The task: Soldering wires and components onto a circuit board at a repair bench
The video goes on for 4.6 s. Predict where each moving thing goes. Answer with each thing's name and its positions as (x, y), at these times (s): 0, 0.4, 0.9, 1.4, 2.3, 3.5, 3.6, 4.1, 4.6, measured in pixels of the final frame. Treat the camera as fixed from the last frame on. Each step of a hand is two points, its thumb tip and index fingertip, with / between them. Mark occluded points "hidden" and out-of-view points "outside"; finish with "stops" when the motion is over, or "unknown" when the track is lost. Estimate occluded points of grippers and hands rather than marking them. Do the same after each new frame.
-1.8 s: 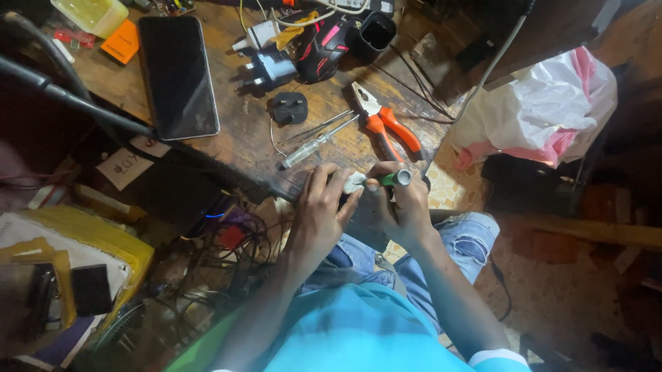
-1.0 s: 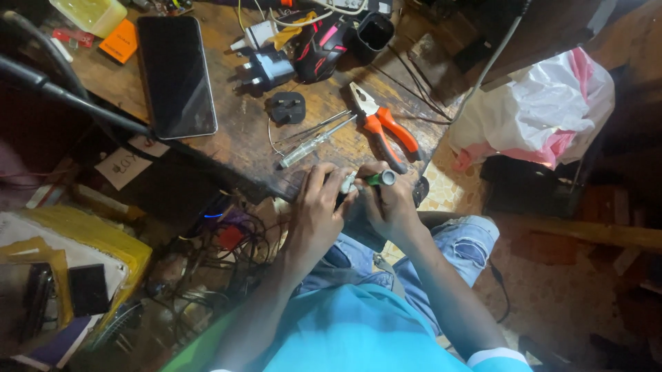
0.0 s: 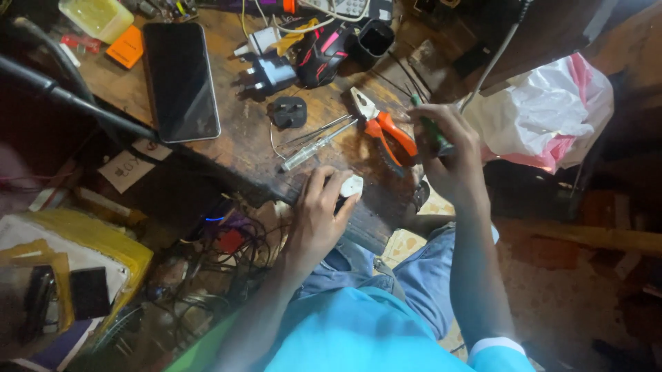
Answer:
green-handled screwdriver: (429, 128) (410, 98) (399, 112) stops
soldering iron: hidden hidden outside outside (639, 197) (432, 253) (429, 250) (421, 243) (424, 242)
thin piece of solder wire: (272, 144) (272, 144) (272, 144) (272, 144) hidden hidden hidden (331, 200) (331, 200)
left hand: (358, 194)/(351, 173) (360, 194)/(353, 167) (359, 201)/(351, 170) (306, 214)/(315, 214) (297, 76)/(296, 72) (345, 194)/(340, 202) (345, 195)/(340, 201) (350, 193)/(345, 203) (350, 193)/(347, 202)
right hand: (416, 127)/(409, 112) (415, 127)/(396, 105) (442, 92)/(471, 64) outside outside (427, 258)/(438, 244) (421, 254)/(433, 242) (412, 245)/(425, 230) (414, 245)/(424, 231)

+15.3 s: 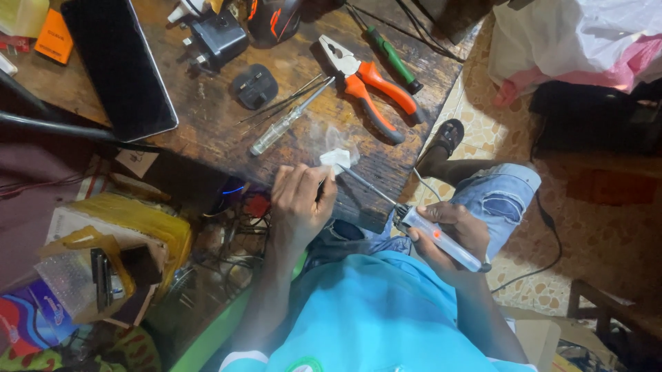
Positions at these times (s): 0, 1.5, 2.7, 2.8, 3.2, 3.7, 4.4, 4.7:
right hand: (405, 213)/(420, 207) (398, 213)/(415, 211) (405, 223)/(420, 215) (401, 226)/(419, 217) (404, 227)/(418, 215) (412, 218)/(421, 211) (407, 222)/(422, 211) (409, 227)/(426, 208)

